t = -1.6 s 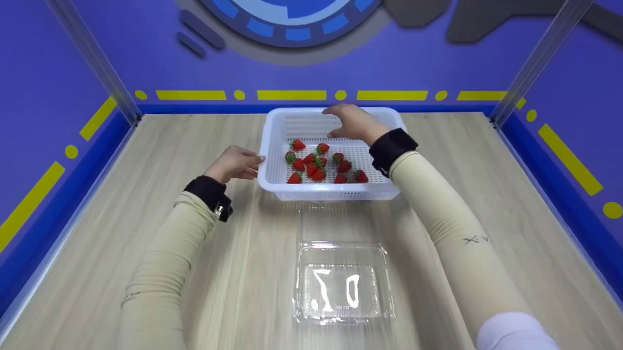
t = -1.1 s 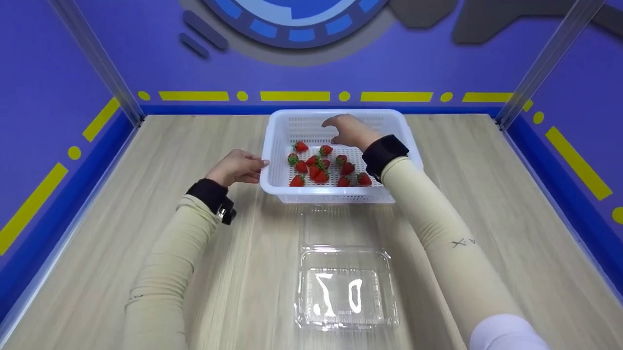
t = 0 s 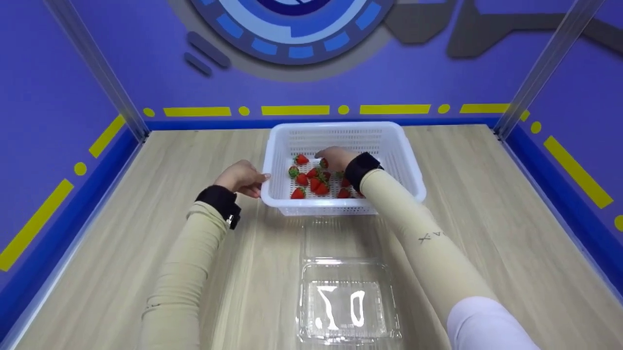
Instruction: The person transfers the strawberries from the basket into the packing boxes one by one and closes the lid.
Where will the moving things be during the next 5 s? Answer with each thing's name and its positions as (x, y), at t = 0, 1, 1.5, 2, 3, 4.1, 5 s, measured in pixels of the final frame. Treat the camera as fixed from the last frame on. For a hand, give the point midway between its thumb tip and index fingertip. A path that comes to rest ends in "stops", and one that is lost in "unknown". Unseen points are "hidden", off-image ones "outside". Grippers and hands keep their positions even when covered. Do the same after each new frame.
red strawberry: (324, 162) (326, 164) (329, 159) (332, 151) (354, 187) (357, 301) (355, 312)
left hand: (271, 186) (271, 186) (270, 185) (270, 184) (283, 225) (302, 298) (306, 305)
right hand: (326, 167) (336, 175) (336, 169) (335, 158) (355, 196) (357, 310) (356, 319)

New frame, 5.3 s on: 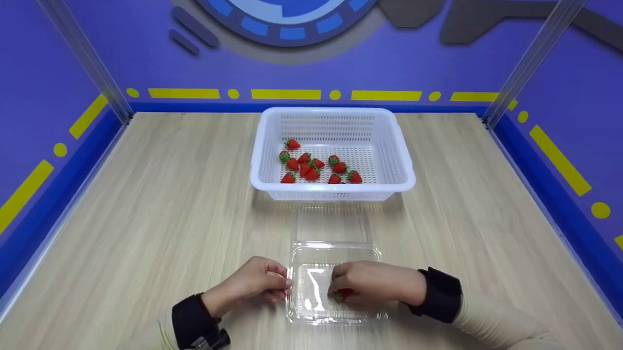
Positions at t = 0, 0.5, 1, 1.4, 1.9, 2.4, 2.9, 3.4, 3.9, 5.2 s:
left hand: (297, 287) (296, 286) (294, 284) (281, 282) (269, 240) (260, 163) (258, 138) (257, 145) (261, 156) (262, 158)
right hand: (343, 300) (342, 300) (342, 299) (345, 296) (348, 257) (352, 172) (345, 122) (344, 124) (340, 140) (334, 162)

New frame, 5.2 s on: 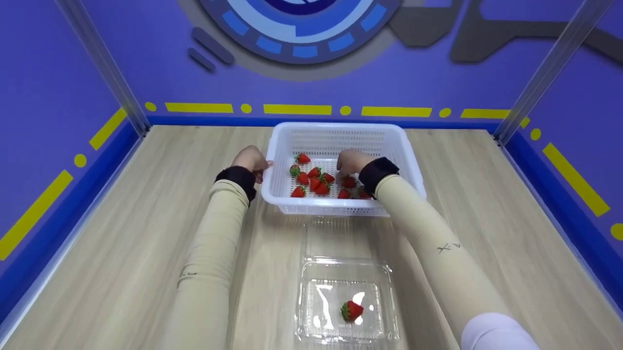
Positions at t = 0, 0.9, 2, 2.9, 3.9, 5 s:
red strawberry: (342, 175) hidden (352, 150) (363, 208) (359, 280) (359, 287)
left hand: (273, 172) (274, 173) (268, 153) (272, 203) (292, 267) (302, 290)
right hand: (344, 176) (349, 172) (351, 160) (366, 215) (363, 288) (362, 293)

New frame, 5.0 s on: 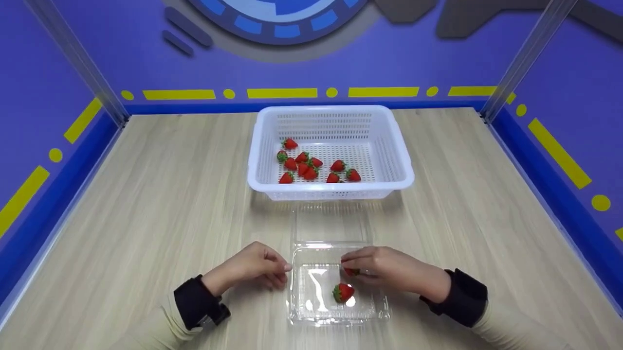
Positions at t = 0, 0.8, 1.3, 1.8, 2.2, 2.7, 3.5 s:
left hand: (294, 275) (296, 275) (297, 275) (297, 275) (297, 271) (279, 243) unknown

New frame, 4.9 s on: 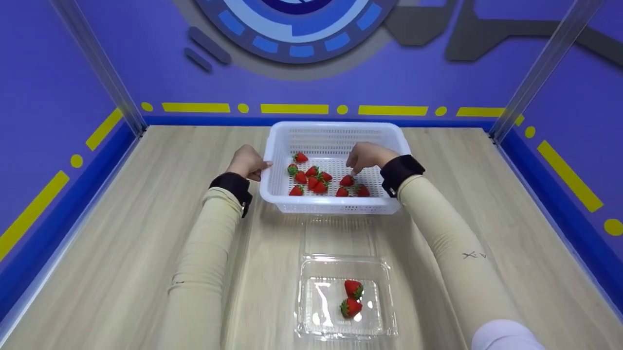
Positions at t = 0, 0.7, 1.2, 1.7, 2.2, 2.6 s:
red strawberry: (347, 181) (346, 181) (345, 182) (347, 175) (354, 150) hidden
left hand: (272, 171) (271, 171) (272, 170) (271, 171) (271, 151) unknown
right hand: (353, 175) (350, 185) (354, 188) (351, 180) (356, 158) unknown

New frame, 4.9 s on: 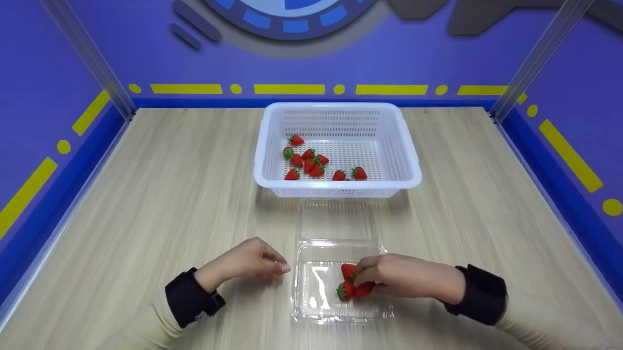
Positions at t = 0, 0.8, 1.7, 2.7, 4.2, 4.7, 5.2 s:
left hand: (291, 272) (298, 277) (298, 277) (277, 173) (264, 148) (266, 153) (265, 153)
right hand: (368, 292) (365, 297) (366, 293) (367, 189) (348, 144) (357, 168) (360, 175)

